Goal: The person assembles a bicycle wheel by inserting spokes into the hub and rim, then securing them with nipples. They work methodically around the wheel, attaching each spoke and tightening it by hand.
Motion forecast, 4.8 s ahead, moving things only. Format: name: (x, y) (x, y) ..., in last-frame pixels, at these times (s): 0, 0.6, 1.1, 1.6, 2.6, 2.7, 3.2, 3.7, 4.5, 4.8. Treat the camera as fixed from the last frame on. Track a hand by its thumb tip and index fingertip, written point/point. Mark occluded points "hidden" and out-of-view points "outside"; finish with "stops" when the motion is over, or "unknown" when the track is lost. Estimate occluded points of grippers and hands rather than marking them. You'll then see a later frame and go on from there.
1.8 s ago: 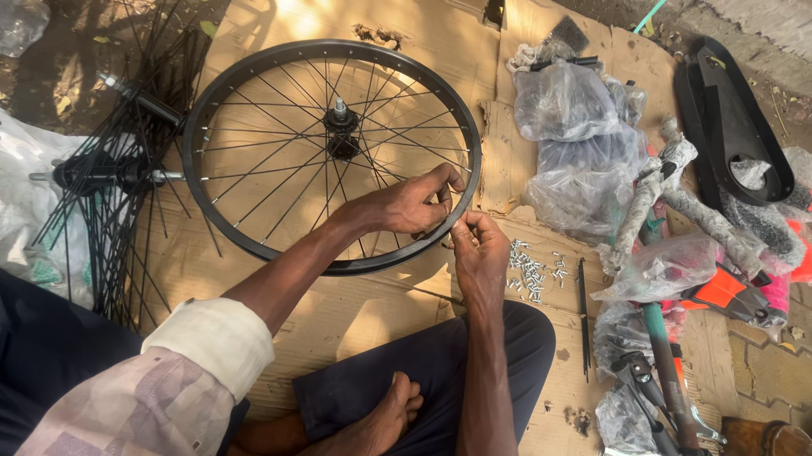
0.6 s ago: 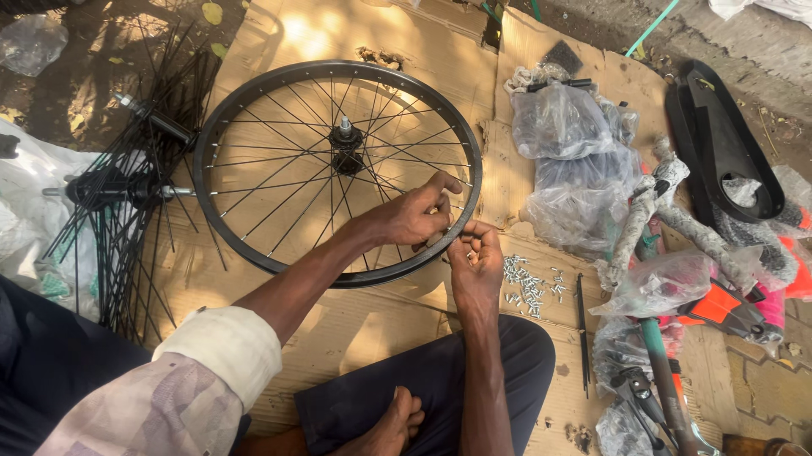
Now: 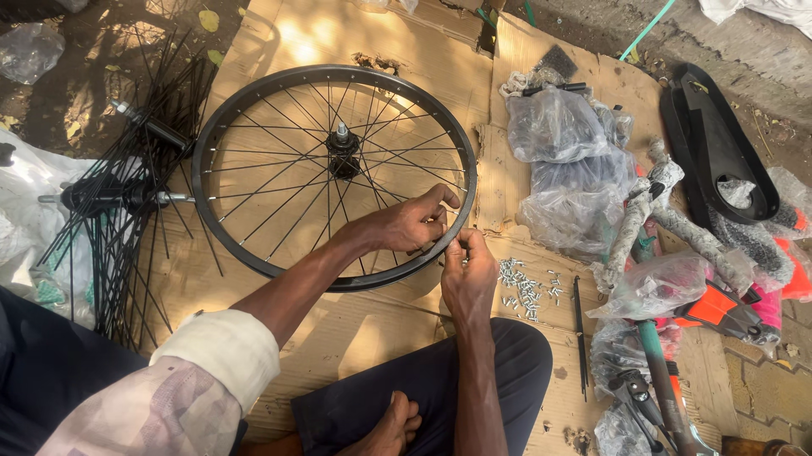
left hand: (448, 224)/(459, 204) (440, 226)/(447, 210) (462, 212)/(467, 179) (449, 226)/(444, 226) (446, 221)/(446, 225) (445, 221)/(447, 221) (443, 225)/(443, 213) stops
right hand: (449, 238)/(452, 239) (443, 241)/(450, 233) (480, 252)/(480, 236) (485, 240)/(477, 235) (476, 238)/(472, 230) (481, 240)/(477, 233) (450, 250)/(459, 245) (465, 243)/(473, 233) (452, 243)/(460, 243) (454, 240)/(462, 240)

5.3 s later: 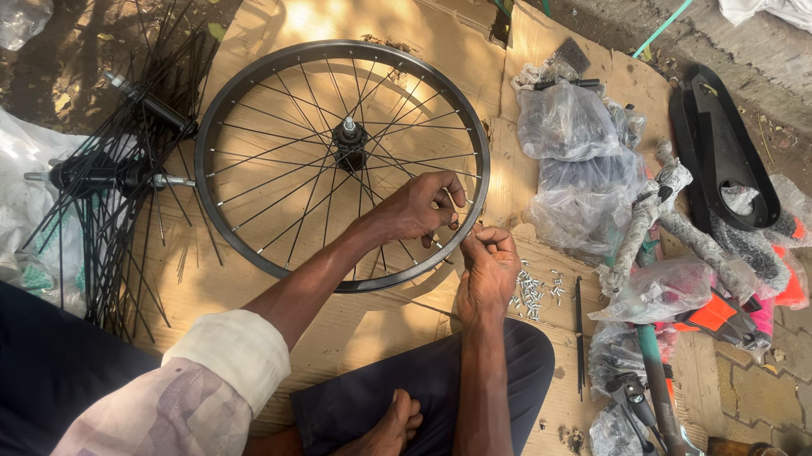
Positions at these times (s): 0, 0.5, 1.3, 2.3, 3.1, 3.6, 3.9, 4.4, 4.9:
laced black bicycle wheel: (344, 163) (345, 161) (344, 161) (343, 162) (340, 162) (339, 160) (338, 161) (341, 161) (465, 56)
left hand: (455, 216)/(456, 205) (458, 205)/(462, 198) (458, 203)/(463, 198) (453, 218)/(447, 203) (461, 218)/(461, 196) (454, 213)/(457, 196) (451, 216)/(458, 194) (457, 209)/(466, 193) outside
right hand: (467, 232)/(482, 232) (490, 238)/(490, 230) (474, 228)/(488, 222) (455, 238)/(460, 228) (452, 234)/(458, 227) (456, 230)/(457, 227) (453, 231)/(456, 228) (456, 230)/(459, 219) (556, 219)/(523, 188)

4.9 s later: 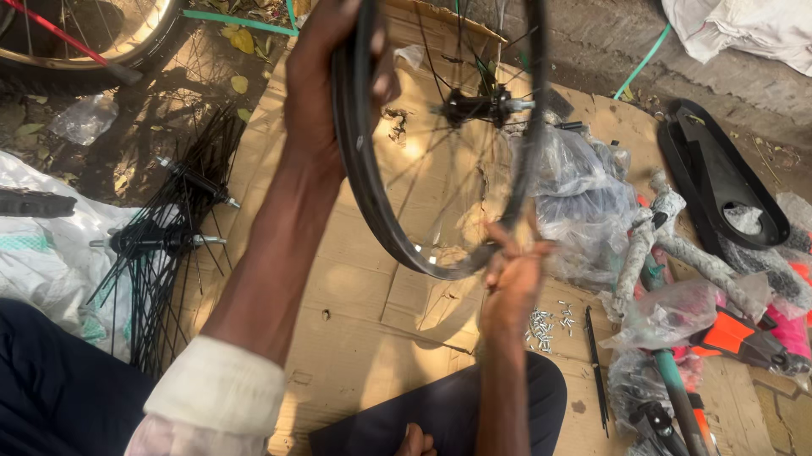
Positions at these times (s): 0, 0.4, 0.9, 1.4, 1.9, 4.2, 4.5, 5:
laced black bicycle wheel: (444, 114) (397, 185) (395, 189) (669, 133) (636, 191) stops
bare black wheel rim: hidden hidden hidden hidden hidden (654, 389) (472, 126) (420, 74)
left hand: (350, 11)/(376, 25) (281, 190)/(292, 184) (282, 188)/(290, 180) (486, 113)/(476, 84) (276, 206)/(271, 173) (231, 215)/(174, 185) (237, 211)/(177, 190) (225, 218)/(171, 189)
right hand: (552, 248)/(519, 223) (495, 249)/(534, 241) (473, 247)/(474, 247) (660, 226)/(650, 229) (541, 263)/(538, 267) outside (476, 183)/(491, 192) (371, 157)/(384, 173)

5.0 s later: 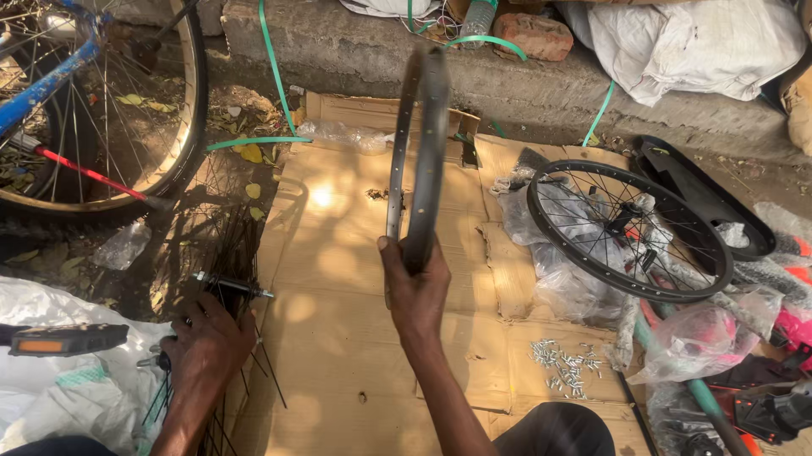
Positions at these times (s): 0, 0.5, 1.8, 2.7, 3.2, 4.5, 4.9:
bare black wheel rim: (417, 165) (417, 174) (387, 283) (389, 277) (381, 279) stops
black hub with loose spokes: hidden hidden (211, 303) (279, 161) (400, 243) (370, 274) (376, 267)
left hand: (250, 314)/(198, 295) (253, 316)/(202, 298) (235, 277)/(187, 268) (279, 200)/(262, 173) (363, 270)/(358, 237) (332, 273)/(332, 244) (385, 301)/(384, 297)
right hand: (386, 240)/(399, 252) (389, 264)/(400, 280) (425, 355)/(426, 393) (455, 328)/(456, 352) (378, 293)/(387, 244) (387, 333)/(392, 337) (395, 323)/(388, 318)

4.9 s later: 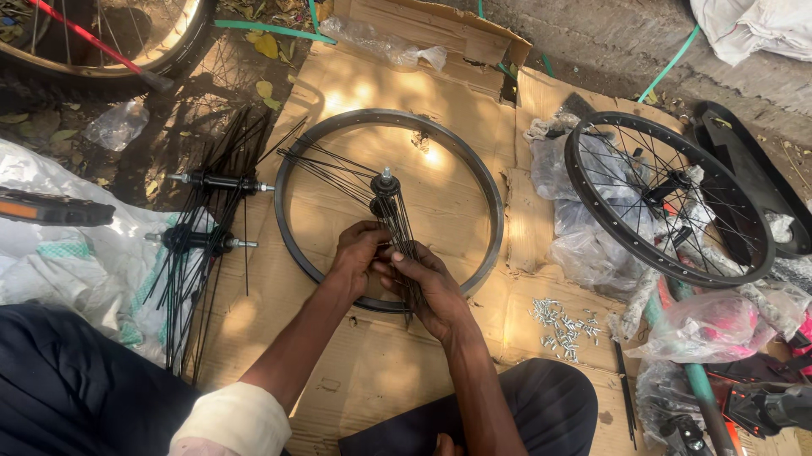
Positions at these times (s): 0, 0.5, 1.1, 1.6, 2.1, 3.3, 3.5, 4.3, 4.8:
left hand: (389, 234)/(388, 230) (394, 233)/(396, 236) (354, 208)/(358, 193) (399, 192)/(409, 207) (407, 203)/(409, 209) (396, 203)/(397, 202) (396, 206)/(390, 204) (407, 218)/(391, 205) (380, 209)/(380, 193)
right hand: (396, 257)/(390, 251) (399, 255)/(392, 251) (397, 253)/(392, 255) (415, 249)/(399, 267) (412, 243)/(416, 249) (413, 244)/(398, 242) (419, 247)/(409, 234) (427, 243)/(414, 227) (427, 243)/(413, 228)

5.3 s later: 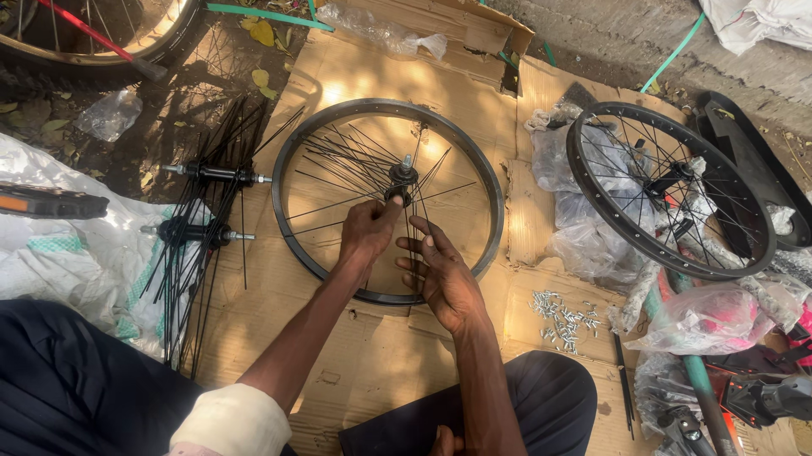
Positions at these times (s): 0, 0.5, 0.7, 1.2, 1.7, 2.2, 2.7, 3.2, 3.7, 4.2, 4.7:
bare black wheel rim: (388, 200) (388, 200) (387, 201) (391, 202) (386, 216) (389, 209) (386, 214) (381, 221) (379, 219) (373, 229) (373, 226)
black hub with loose spokes: (402, 182) (403, 186) (402, 185) (411, 190) (404, 193) (410, 196) (392, 194) stops
left hand: (403, 199)/(391, 228) (403, 210)/(404, 223) (405, 209)/(406, 220) (406, 213)/(409, 223) (389, 204)/(399, 223) (426, 222)/(415, 234) (432, 214)/(423, 218) (445, 227)/(429, 227) stops
right hand: (427, 234)/(411, 221) (445, 243)/(465, 222) (470, 253)/(502, 235) (480, 254)/(498, 228) (493, 252)/(513, 214) (503, 236)/(521, 197) (502, 236)/(511, 208) (530, 241)/(510, 237) (526, 235)/(508, 233) (523, 224)/(503, 226) (532, 219)/(507, 211)

